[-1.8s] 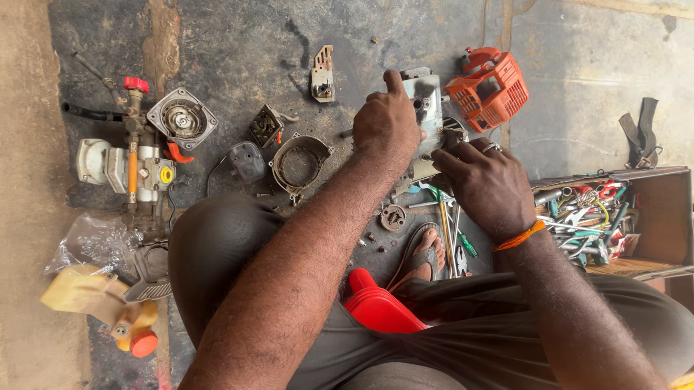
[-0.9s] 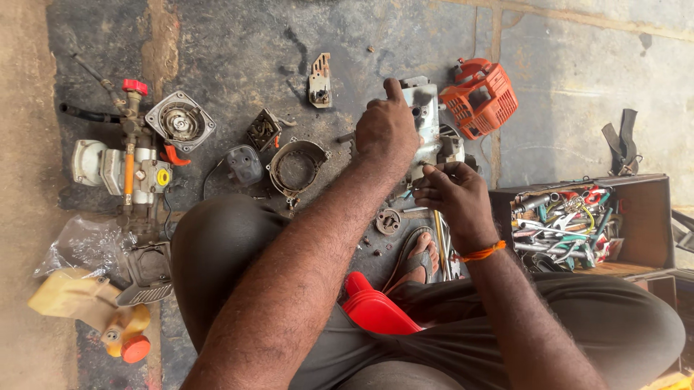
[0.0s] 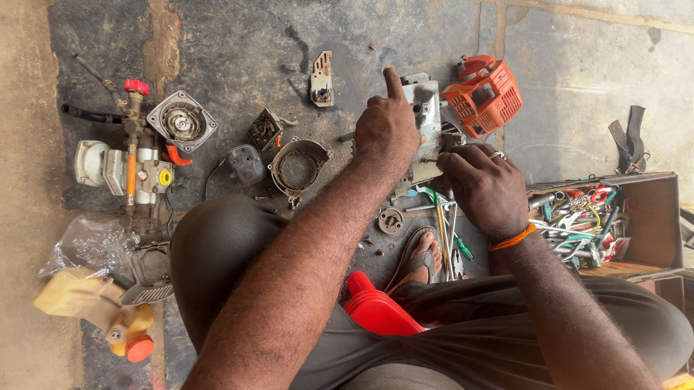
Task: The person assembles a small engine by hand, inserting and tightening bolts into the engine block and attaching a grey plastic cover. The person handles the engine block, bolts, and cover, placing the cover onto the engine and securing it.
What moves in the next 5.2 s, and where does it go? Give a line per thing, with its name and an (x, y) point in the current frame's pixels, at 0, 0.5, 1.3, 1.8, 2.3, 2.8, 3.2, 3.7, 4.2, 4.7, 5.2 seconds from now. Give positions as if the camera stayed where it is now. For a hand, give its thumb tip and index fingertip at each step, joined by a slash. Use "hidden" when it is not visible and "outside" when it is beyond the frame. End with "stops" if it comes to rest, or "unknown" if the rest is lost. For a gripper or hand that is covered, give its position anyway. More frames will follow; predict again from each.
grey metal engine block: (425, 129) (425, 131) (408, 130) (412, 129) stops
small metal hex key: (430, 160) (428, 162) (426, 160) (424, 159) (414, 168) (405, 177) (397, 183) (425, 155) (422, 154) hidden hidden
left hand: (421, 135)/(382, 67) (422, 133)/(382, 67) (422, 189)/(363, 122) (427, 182)/(372, 131) (430, 171)/(374, 132) (415, 171)/(360, 118) (405, 181)/(362, 117) (416, 185)/(375, 118) (393, 113)/(371, 107) (381, 114)/(372, 116) (412, 166)/(376, 124)
right hand: (444, 172)/(443, 162) (433, 181)/(438, 164) (424, 183)/(429, 159) (424, 178)/(443, 165) (428, 157)/(439, 163) (416, 163)/(424, 165) (405, 164)/(406, 171) (442, 163)/(437, 152) (430, 176)/(434, 151) (427, 182)/(429, 152) (427, 181)/(430, 155)

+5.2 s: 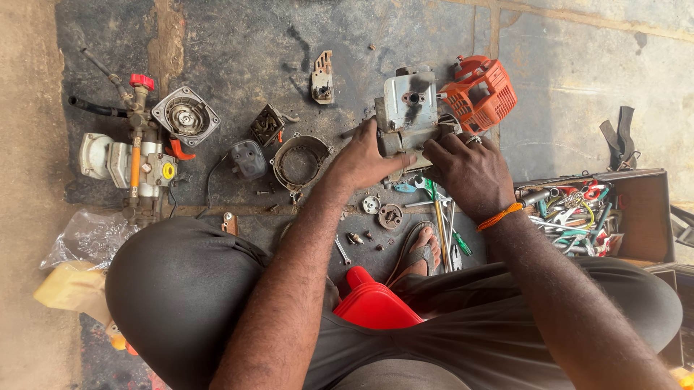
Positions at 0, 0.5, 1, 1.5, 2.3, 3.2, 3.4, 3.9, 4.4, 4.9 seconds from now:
left hand: (411, 161)/(376, 122) (416, 175)/(373, 119) (415, 179)/(375, 117) (415, 187)/(373, 109) (409, 183)/(372, 113) stops
right hand: (426, 175)/(429, 149) (425, 159)/(435, 160) (423, 155)/(432, 160) (430, 160)/(433, 155) (434, 161)/(434, 154) (428, 162)/(442, 156) (424, 156)/(439, 160) (424, 155)/(426, 162) (446, 159)/(449, 150) (430, 164)/(430, 152)

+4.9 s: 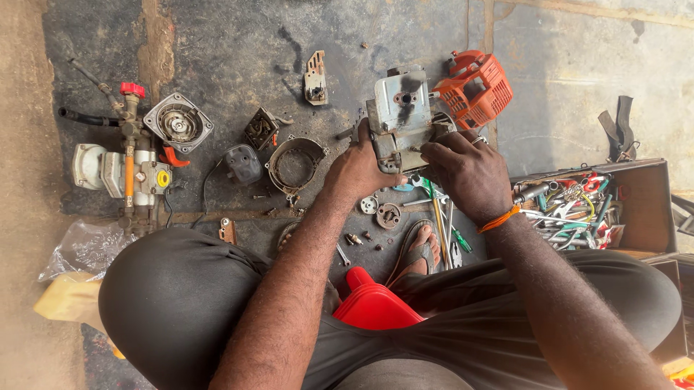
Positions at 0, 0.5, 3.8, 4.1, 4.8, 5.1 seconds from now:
grey metal engine block: (404, 124) (403, 125) (423, 133) (423, 133) (395, 125) (393, 124)
right hand: (426, 163)/(425, 151) (424, 174)/(422, 150) outside (449, 165)/(459, 145) (405, 164)/(424, 151) (393, 156)/(404, 155)

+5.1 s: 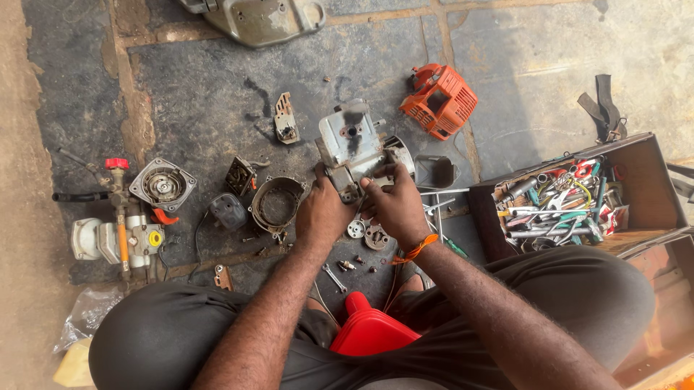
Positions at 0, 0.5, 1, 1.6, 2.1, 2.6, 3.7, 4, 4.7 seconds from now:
small metal hex key: hidden (379, 166) (375, 176) (375, 176) (376, 176) (374, 175) (379, 177) (382, 178) (374, 202)
left hand: (360, 197)/(321, 168) (376, 209)/(319, 155) (378, 209)/(325, 150) (377, 210)/(327, 155) (379, 210)/(325, 155) (378, 209)/(325, 155) (376, 203)/(326, 156) (380, 206)/(328, 159) (375, 197)/(327, 155)
right hand: (363, 182)/(377, 178) (381, 175)/(383, 175) (384, 182)/(387, 175) (389, 188)/(381, 176) (390, 192)/(388, 178) (392, 189)/(388, 178) (385, 185)/(394, 178) (386, 186)/(400, 180) (376, 186)/(382, 188)

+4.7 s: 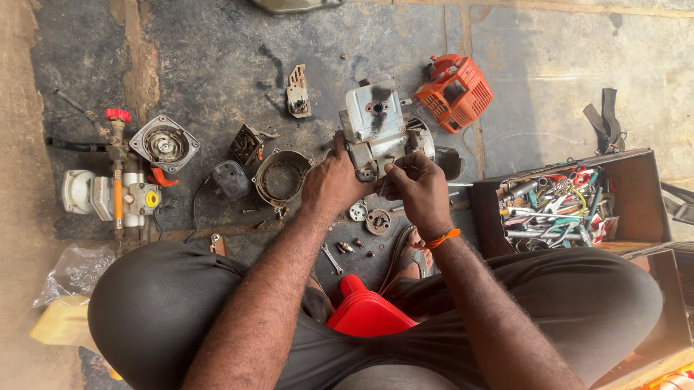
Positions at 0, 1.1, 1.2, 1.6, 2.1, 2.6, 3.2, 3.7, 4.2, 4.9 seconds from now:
small metal hex key: (383, 185) (392, 157) (392, 156) (390, 158) (391, 158) (394, 159) (384, 184) (401, 156) (392, 158) (393, 156)
right hand: (387, 168)/(392, 172) (402, 167)/(405, 159) (402, 169)/(403, 160) (401, 169)/(402, 159) (397, 164)/(413, 160) (398, 166)/(415, 161) (387, 164)/(390, 171) (409, 163)/(411, 154) (403, 174)/(403, 158) (405, 178)/(404, 157)

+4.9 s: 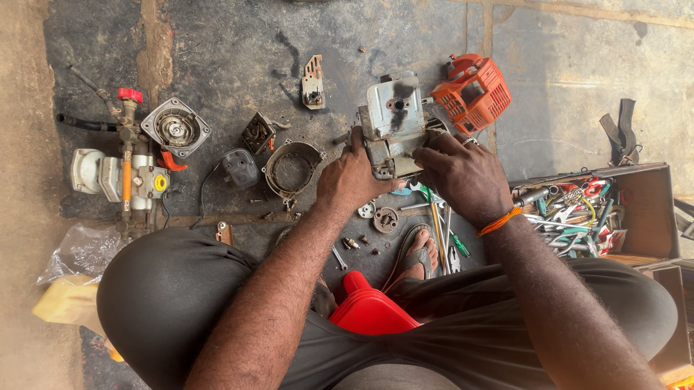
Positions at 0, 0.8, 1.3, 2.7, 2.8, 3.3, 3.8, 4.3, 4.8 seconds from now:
small metal hex key: (408, 155) (407, 156) (407, 158) (434, 156) (432, 156) (416, 155) (414, 155) stops
left hand: (401, 187)/(352, 127) (407, 190)/(356, 133) (404, 185)/(354, 131) (417, 185)/(357, 126) stops
right hand: (418, 178)/(418, 157) (415, 170)/(422, 157) (414, 166)/(432, 162) (437, 165)/(436, 155) (435, 164)/(436, 155) (430, 165)/(428, 156) (427, 166)/(425, 156) (426, 160)/(425, 154) (423, 175)/(421, 154)

